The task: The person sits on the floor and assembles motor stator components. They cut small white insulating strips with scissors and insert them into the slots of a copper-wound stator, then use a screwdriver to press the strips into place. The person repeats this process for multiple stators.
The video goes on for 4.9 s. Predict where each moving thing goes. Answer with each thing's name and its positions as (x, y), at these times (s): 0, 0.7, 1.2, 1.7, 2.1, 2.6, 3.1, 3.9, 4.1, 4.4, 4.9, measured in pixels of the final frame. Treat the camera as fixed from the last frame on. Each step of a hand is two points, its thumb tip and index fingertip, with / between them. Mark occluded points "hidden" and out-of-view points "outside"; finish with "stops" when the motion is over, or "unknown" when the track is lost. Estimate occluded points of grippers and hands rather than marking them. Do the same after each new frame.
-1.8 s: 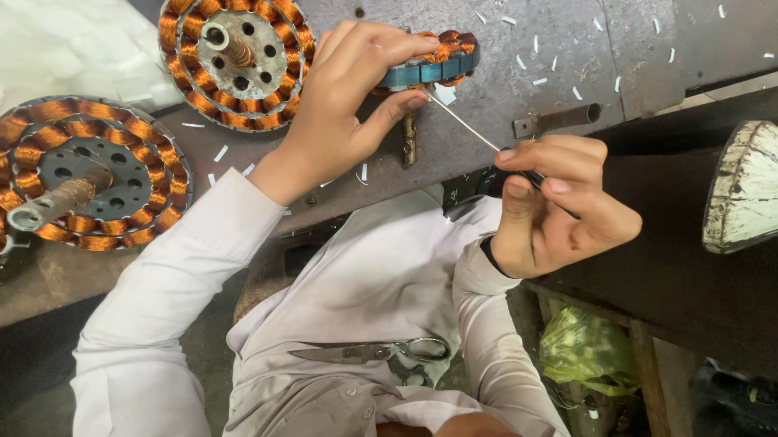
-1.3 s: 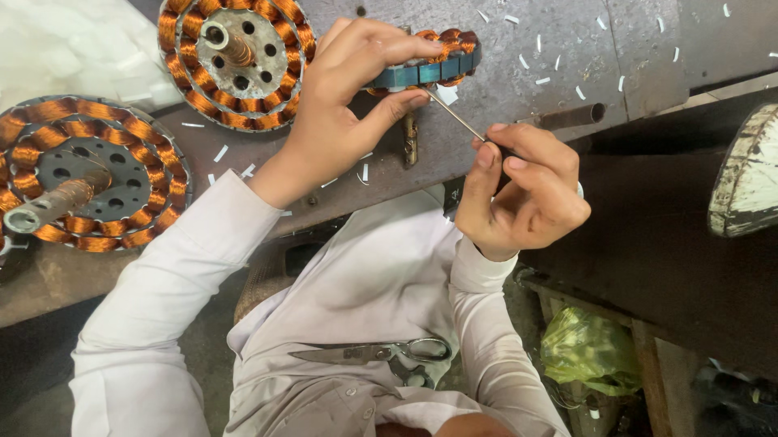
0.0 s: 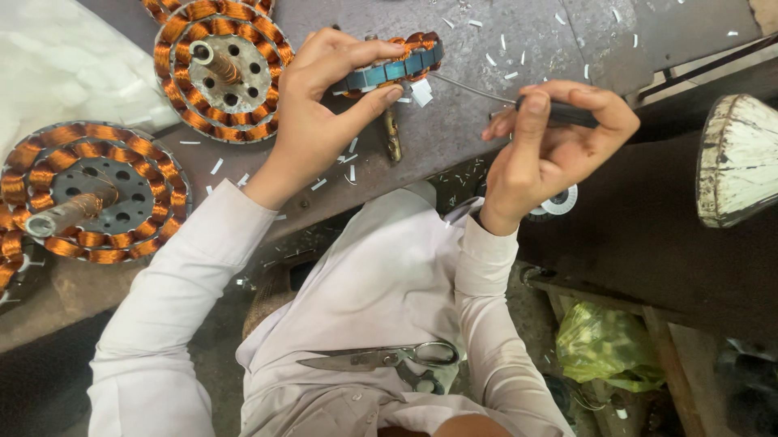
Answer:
copper-wound stator with blue rim: (387, 69) (392, 63) (392, 54) (394, 58) (399, 57) (391, 53) (391, 65) (346, 51) stops
black-handled screwdriver: (520, 104) (460, 138) (489, 41) (436, 54) stops
large metal scissors: (389, 357) (389, 357) (389, 357) (389, 357) (389, 357) (389, 357) (389, 357) (393, 347) (399, 342) (401, 340) (403, 350)
small white insulating strip: (422, 95) (422, 95) (422, 95) (422, 95) (435, 86) (486, 111) (481, 286) (370, 262) (339, 255) (310, 257) (246, 248)
left hand: (397, 96)/(394, 52) (398, 88)/(393, 47) (397, 83)/(391, 33) (403, 90)/(390, 34) (407, 91)/(398, 34) (415, 105)/(417, 57) (424, 135)/(441, 123) (390, 299)/(393, 292) (332, 259)/(335, 246) (304, 255)/(306, 242) (252, 250)/(242, 230)
right hand: (541, 94)/(583, 99) (476, 132)/(500, 160) (483, 55)/(485, 46) (435, 92)/(447, 73) (430, 90)/(449, 83) (474, 111)/(490, 119) (476, 288)/(486, 278) (418, 352)/(427, 332) (420, 380)/(428, 349) (443, 386)/(434, 353) (416, 405)/(428, 394)

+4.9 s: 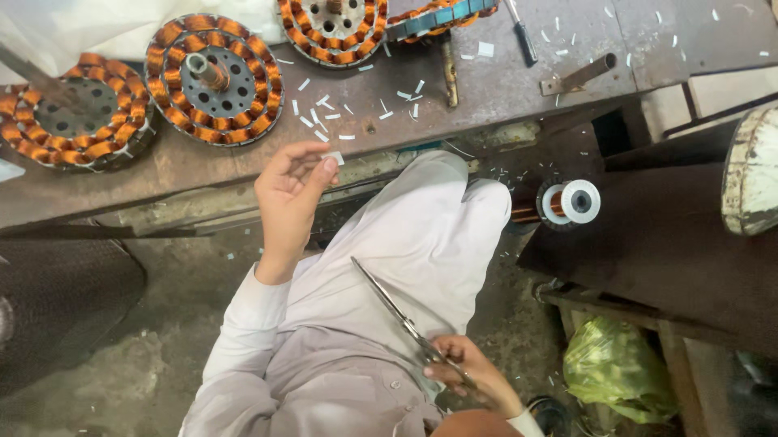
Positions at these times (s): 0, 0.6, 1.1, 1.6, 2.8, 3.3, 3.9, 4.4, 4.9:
large metal scissors: (412, 330) (338, 212) (345, 205) (338, 213) (345, 207) (347, 205) (414, 319) (394, 317) (394, 317)
small white insulating strip: (333, 159) (317, 160) (321, 156) (322, 159) (304, 173) (311, 173) (319, 181) (472, 85) (490, 52)
left hand: (333, 167)/(328, 149) (313, 164)/(308, 148) (321, 165)/(317, 152) (319, 166)/(312, 152) (310, 175)/(308, 164) (316, 175)/(315, 164) (326, 183)/(326, 175) (458, 89)/(463, 79) (461, 66)/(474, 31)
right hand: (424, 372)/(435, 367) (313, 257)/(331, 240) (316, 234)/(333, 237) (305, 242)/(324, 217) (315, 248)/(335, 253) (316, 250)/(338, 253) (465, 338)/(448, 314) (470, 94)/(480, 77) (490, 70)/(500, 63)

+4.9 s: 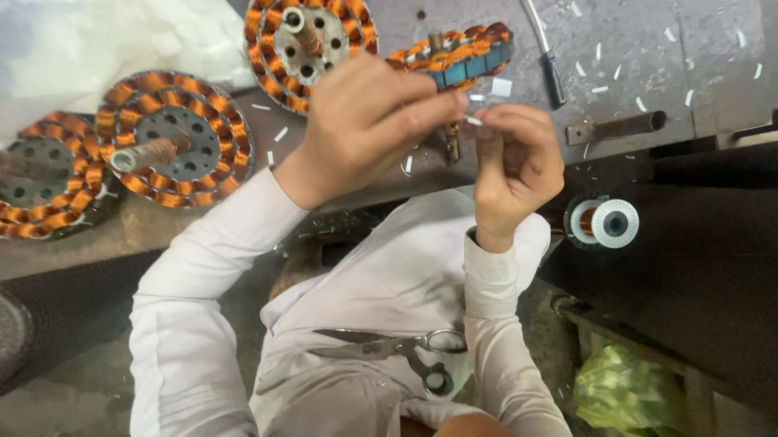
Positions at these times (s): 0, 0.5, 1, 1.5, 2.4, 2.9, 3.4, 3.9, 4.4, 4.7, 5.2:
copper-wound stator with blue rim: (455, 64) (448, 66) (455, 65) (428, 66) (416, 86) (422, 86) (421, 81) (421, 73) (446, 76) (456, 91) (410, 60)
small white insulating strip: (473, 120) (456, 93) (458, 88) (440, 84) (409, 103) hidden hidden hidden hidden hidden hidden
left hand: (438, 131)/(449, 97) (434, 103)/(431, 53) (435, 95)/(437, 49) (418, 89)/(413, 49) (419, 121)/(408, 72) (418, 112)/(410, 76) (419, 110)/(413, 75) (422, 106)/(411, 67) (456, 110)/(436, 68) (460, 139)/(443, 111) (516, 165)/(506, 98)
right hand: (482, 124)/(493, 118) (463, 102)/(463, 96) (467, 99)/(460, 92) (450, 100)/(431, 81) (404, 118)/(425, 65) (395, 114)/(414, 75) (402, 107)/(429, 62) (412, 95)/(436, 60) (453, 229)/(474, 212) (409, 341)/(416, 332) (426, 394)/(426, 361)

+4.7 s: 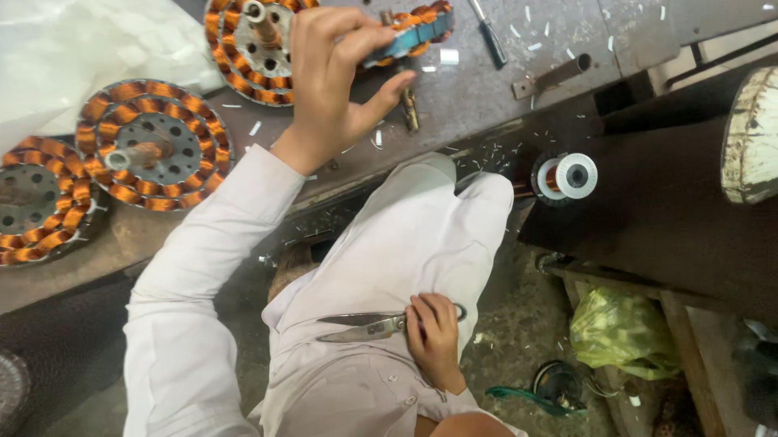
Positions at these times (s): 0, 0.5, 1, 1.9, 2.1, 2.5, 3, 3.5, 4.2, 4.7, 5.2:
copper-wound stator with blue rim: (401, 39) (356, 27) (356, 27) (356, 27) (356, 27) (356, 27) (356, 27) (356, 27) (356, 27) (374, 25) (368, 41)
large metal scissors: (391, 324) (391, 320) (394, 340) (304, 224) (301, 216) (306, 221) (303, 223) (387, 335) (373, 323) stops
small white insulating strip: (449, 56) hidden hidden (247, 195) (251, 193) (264, 196) (249, 197) (270, 180) (413, 102) (410, 19) (407, 33)
left hand: (412, 78)/(387, 44) (476, 111)/(452, 47) (430, 175)/(457, 156) (237, 204)/(230, 189) (247, 200)/(238, 188) (259, 204)/(252, 195) (241, 202)/(236, 188) (263, 188)/(260, 173) (400, 106)/(403, 91) (391, 37)/outside (384, 39)/outside
right hand: (409, 303)/(413, 292) (436, 354)/(430, 321) (418, 380)/(435, 363) (282, 272)/(290, 250) (271, 269)/(286, 249) (271, 249)/(293, 246) (282, 259)/(304, 259) (419, 366)/(427, 343) (420, 113)/(425, 99) (421, 28)/(425, 19) (414, 37)/(419, 36)

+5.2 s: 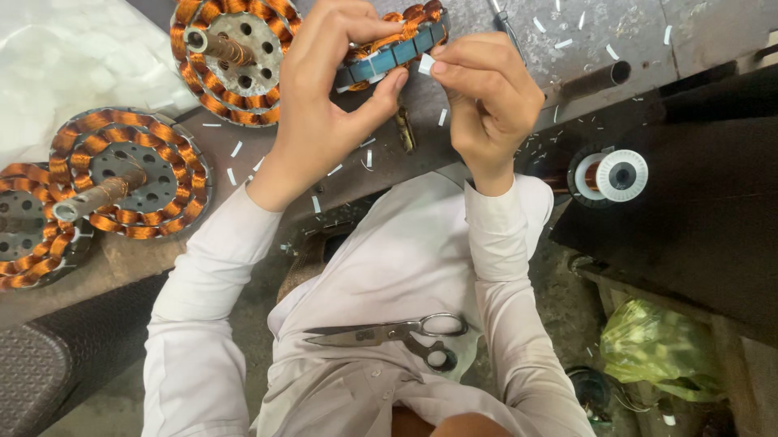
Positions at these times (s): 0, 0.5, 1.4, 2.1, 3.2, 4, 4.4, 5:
left hand: (400, 76)/(386, 34) (396, 86)/(386, 52) (417, 102)/(399, 41) (411, 75)/(390, 48) (415, 90)/(415, 48) (392, 88)/(368, 53) (390, 84)/(367, 50) (413, 83)/(401, 40)
right hand: (436, 66)/(439, 71) (439, 84)/(428, 75) (424, 67)/(417, 75) (402, 81)/(406, 24) (427, 84)/(434, 6) (427, 48)/(420, 17) (431, 56)/(420, 14) (488, 57)/(520, 29)

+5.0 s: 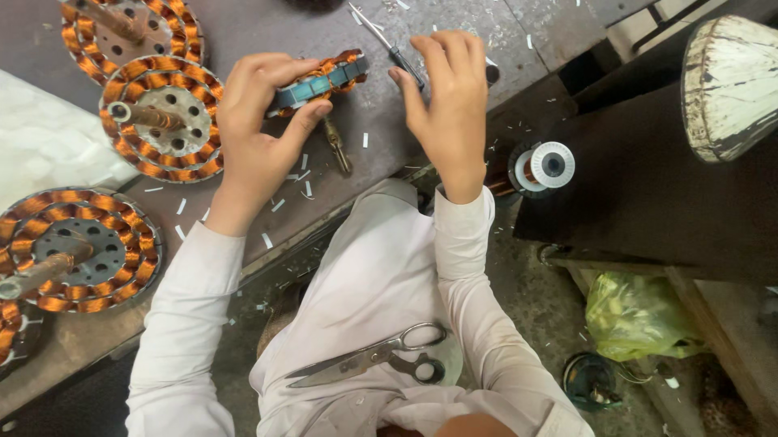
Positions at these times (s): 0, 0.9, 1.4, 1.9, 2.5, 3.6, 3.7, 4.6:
copper-wound stator with blue rim: (316, 84) (316, 82) (318, 81) (318, 87) (317, 87) (320, 98) (325, 98) (310, 99)
black-handled screwdriver: (393, 51) (420, 142) (375, 155) (386, 159) (414, 113) (409, 140) (425, 138) (424, 108)
left hand: (333, 104)/(313, 69) (331, 98)/(310, 72) (331, 101)/(311, 72) (332, 104)/(313, 81) (329, 104)/(310, 86) (334, 109)/(312, 87) (336, 113)/(310, 96) (315, 112)/(292, 92)
right hand: (399, 71)/(417, 43) (444, 170)/(467, 143) (367, 168)/(398, 163) (367, 159)/(399, 156) (429, 101)/(427, 111) (419, 139)/(429, 128) (435, 138)/(446, 119) (410, 100)/(426, 93)

